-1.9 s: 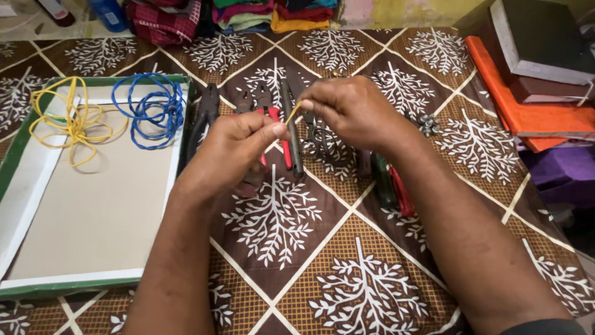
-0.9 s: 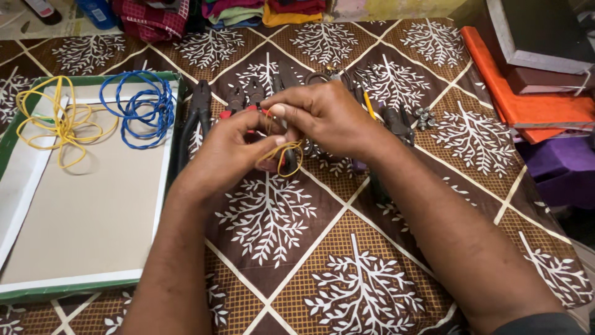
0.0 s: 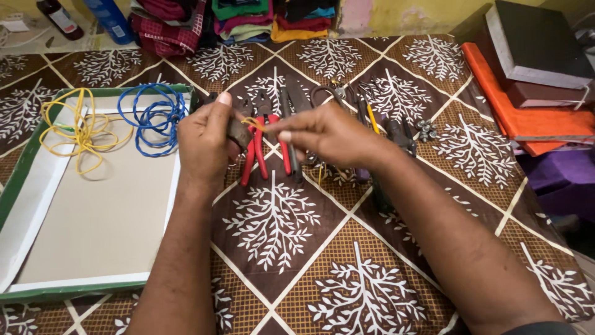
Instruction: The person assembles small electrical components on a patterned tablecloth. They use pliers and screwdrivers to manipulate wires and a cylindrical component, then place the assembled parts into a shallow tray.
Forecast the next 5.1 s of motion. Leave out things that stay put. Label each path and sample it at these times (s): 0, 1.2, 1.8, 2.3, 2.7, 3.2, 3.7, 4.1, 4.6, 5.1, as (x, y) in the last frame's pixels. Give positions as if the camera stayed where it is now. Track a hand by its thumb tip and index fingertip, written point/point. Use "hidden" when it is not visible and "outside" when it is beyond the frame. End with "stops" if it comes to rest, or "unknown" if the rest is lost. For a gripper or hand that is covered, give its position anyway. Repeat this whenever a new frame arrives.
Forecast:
cylindrical metal motor with pink end and yellow leads: (237, 136) (249, 178) (238, 169) (237, 181) (240, 172) (243, 176) (238, 168) (237, 170) (227, 162) (227, 160)
left hand: (224, 96)/(242, 123) (271, 161)/(262, 176) (250, 128)/(254, 141) (260, 137)/(262, 144) (262, 141)/(262, 147) (264, 138)/(265, 139) (253, 123)/(254, 127) (251, 118)/(256, 122) (204, 92)/(215, 100) (225, 99)/(233, 106)
right hand: (283, 136)/(267, 133) (291, 120)/(282, 117) (285, 149)/(274, 144) (289, 137)/(281, 129) (285, 173)/(269, 165) (282, 142)/(273, 129) (288, 151)/(277, 147) (285, 151)/(270, 137) (298, 155)/(281, 148) (295, 117)/(280, 125)

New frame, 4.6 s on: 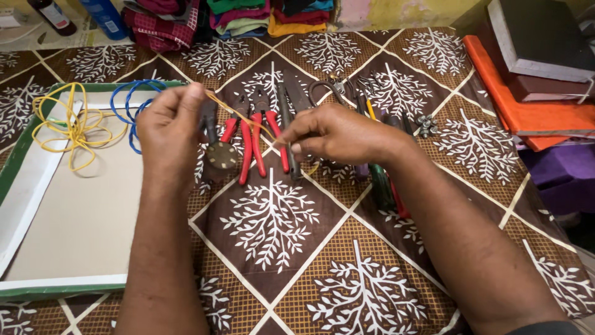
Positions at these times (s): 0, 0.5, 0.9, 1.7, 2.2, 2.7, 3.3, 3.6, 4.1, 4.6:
cylindrical metal motor with pink end and yellow leads: (220, 158) (221, 156) (230, 163) (264, 151) (271, 143) (256, 141) (259, 126) (263, 129) (262, 132) (266, 133)
left hand: (195, 87)/(207, 95) (217, 94)/(225, 101) (229, 99)/(235, 101) (280, 138)/(278, 132) (265, 120)/(276, 112) (239, 100)/(272, 103) (222, 89)/(262, 105) (237, 98)/(249, 131) (226, 98)/(253, 122) (237, 101)/(241, 118)
right hand: (294, 151)/(276, 143) (289, 111)/(275, 120) (276, 143)/(267, 143) (288, 89)/(272, 91) (344, 40)/(328, 41) (286, 113)/(267, 83) (272, 155)/(260, 98) (273, 160)/(261, 105) (262, 159)/(259, 108) (270, 121)/(258, 127)

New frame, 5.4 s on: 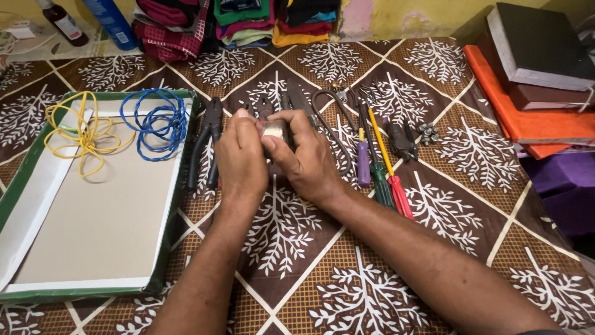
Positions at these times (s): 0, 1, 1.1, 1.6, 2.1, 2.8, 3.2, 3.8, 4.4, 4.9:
cylindrical metal motor with pink end and yellow leads: (273, 135) (273, 133) (272, 133) (265, 135) (255, 147) (258, 144) (258, 148) (263, 141) (271, 124) (264, 122)
left hand: (242, 117)/(259, 128) (244, 113)/(251, 130) (241, 111)/(247, 128) (237, 114)/(247, 131) (233, 115)/(252, 135) (231, 109)/(246, 129) (233, 116)/(253, 133) (243, 116)/(259, 149) (256, 124)/(268, 111) (255, 131)/(253, 105)
right hand: (267, 138)/(275, 119) (275, 132)/(266, 120) (275, 134)/(264, 122) (266, 154)/(263, 115) (259, 171)/(243, 132) (259, 171)/(258, 124) (266, 172)/(252, 126) (276, 160)/(262, 115) (280, 145)/(273, 97) (283, 132)/(278, 103)

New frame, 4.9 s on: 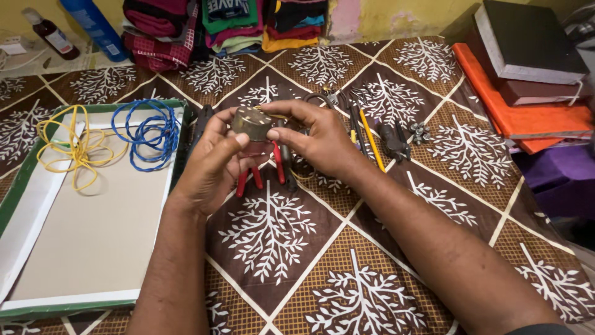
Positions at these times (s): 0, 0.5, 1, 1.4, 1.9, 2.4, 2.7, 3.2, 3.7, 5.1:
cylindrical metal motor with pink end and yellow leads: (252, 127) (250, 133) (253, 132) (271, 139) (275, 134) (276, 141) (277, 137) (252, 114) (256, 124) (255, 132)
left hand: (242, 136)/(241, 110) (265, 149)/(256, 115) (268, 149)/(249, 108) (280, 158)/(274, 118) (272, 150)/(262, 115) (272, 156)/(267, 125) (275, 155)/(270, 119) (253, 133)/(241, 98) (255, 144)/(244, 103) (248, 145)/(247, 119)
right hand: (271, 135)/(265, 107) (271, 137)/(261, 119) (280, 127)/(272, 118) (288, 104)/(280, 105) (291, 110)/(286, 107) (287, 111)/(281, 107) (287, 112)/(280, 111) (273, 142)/(266, 145) (272, 147)/(268, 135) (280, 158)/(279, 154)

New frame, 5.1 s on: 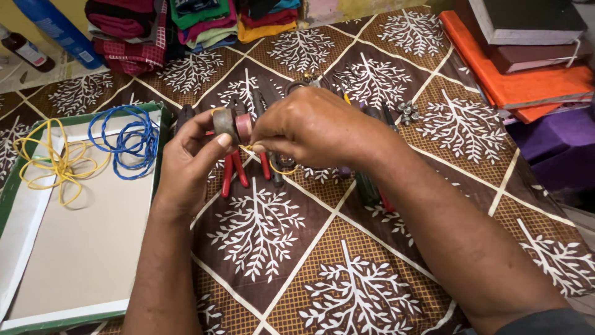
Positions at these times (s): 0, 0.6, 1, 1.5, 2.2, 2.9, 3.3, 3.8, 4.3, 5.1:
cylindrical metal motor with pink end and yellow leads: (232, 126) (234, 126) (247, 133) (261, 137) (229, 114) (245, 134) (250, 135) (237, 110) (234, 107) (69, 153)
left hand: (227, 140)/(224, 113) (229, 139)/(228, 115) (244, 146)/(241, 118) (247, 146)/(253, 121) (219, 127)/(219, 103) (247, 149)/(237, 116) (236, 147)/(243, 119) (231, 126)/(223, 97) (245, 130)/(215, 93) (66, 172)/(18, 126)
right hand: (259, 150)/(258, 146) (260, 157)/(254, 152) (259, 127)/(261, 129) (271, 111)/(267, 116) (258, 146)/(250, 147) (268, 140)/(261, 134) (271, 115)/(263, 111) (259, 120)/(248, 119) (257, 97)/(240, 98) (83, 120)/(81, 143)

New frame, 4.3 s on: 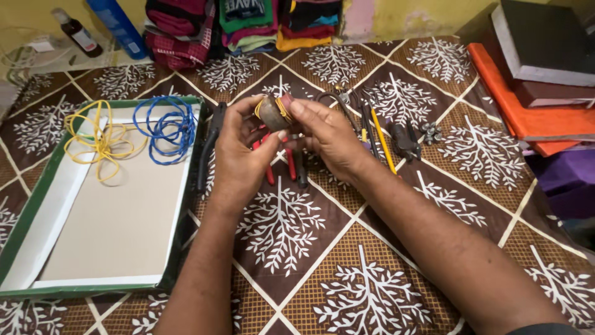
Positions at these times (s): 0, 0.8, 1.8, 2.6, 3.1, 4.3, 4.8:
cylindrical metal motor with pink end and yellow leads: (275, 112) (130, 135) (110, 121) (93, 125) (112, 128) (110, 124) (102, 124)
looped yellow wire bundle: (100, 142) (100, 142) (100, 142) (89, 135) (92, 138) (75, 136) (77, 144)
left hand: (282, 133)/(261, 97) (127, 151)/(95, 106) (101, 141)/(115, 124) (90, 150)/(68, 122) (111, 158)/(93, 133) (102, 154)/(86, 132) (57, 156)/(40, 151)
right hand: (298, 105)/(279, 104) (145, 108)/(136, 128) (90, 108)/(108, 115) (76, 109)/(107, 119) (102, 114)/(110, 108) (113, 140)/(101, 104) (94, 154)/(87, 144)

